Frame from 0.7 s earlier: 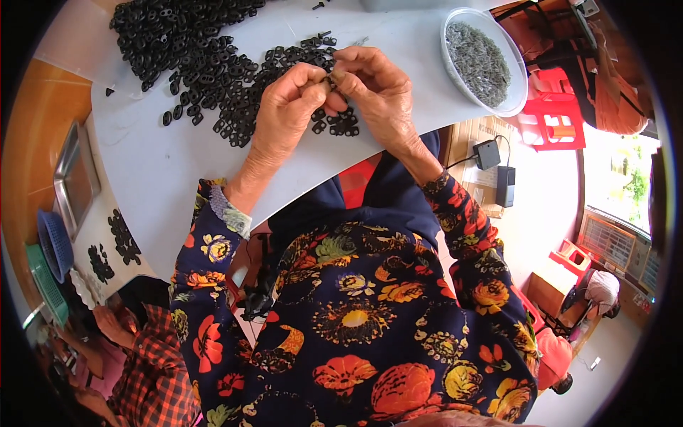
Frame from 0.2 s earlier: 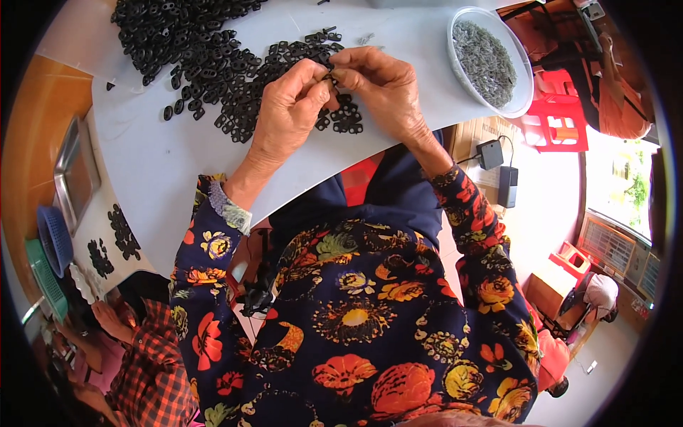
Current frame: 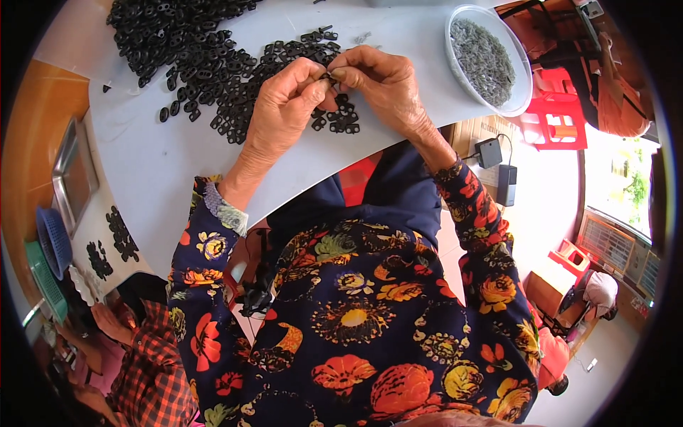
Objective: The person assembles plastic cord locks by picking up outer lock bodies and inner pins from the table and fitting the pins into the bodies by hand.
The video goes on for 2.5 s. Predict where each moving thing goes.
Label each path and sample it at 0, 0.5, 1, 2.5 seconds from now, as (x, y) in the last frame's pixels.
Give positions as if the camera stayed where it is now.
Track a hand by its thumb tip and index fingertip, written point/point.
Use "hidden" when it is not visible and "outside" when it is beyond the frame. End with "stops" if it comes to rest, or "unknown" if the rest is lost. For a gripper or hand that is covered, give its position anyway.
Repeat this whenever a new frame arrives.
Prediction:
left hand: (325, 83)/(328, 84) (318, 81)/(325, 74) (319, 76)/(325, 73) (222, 69)/(223, 56)

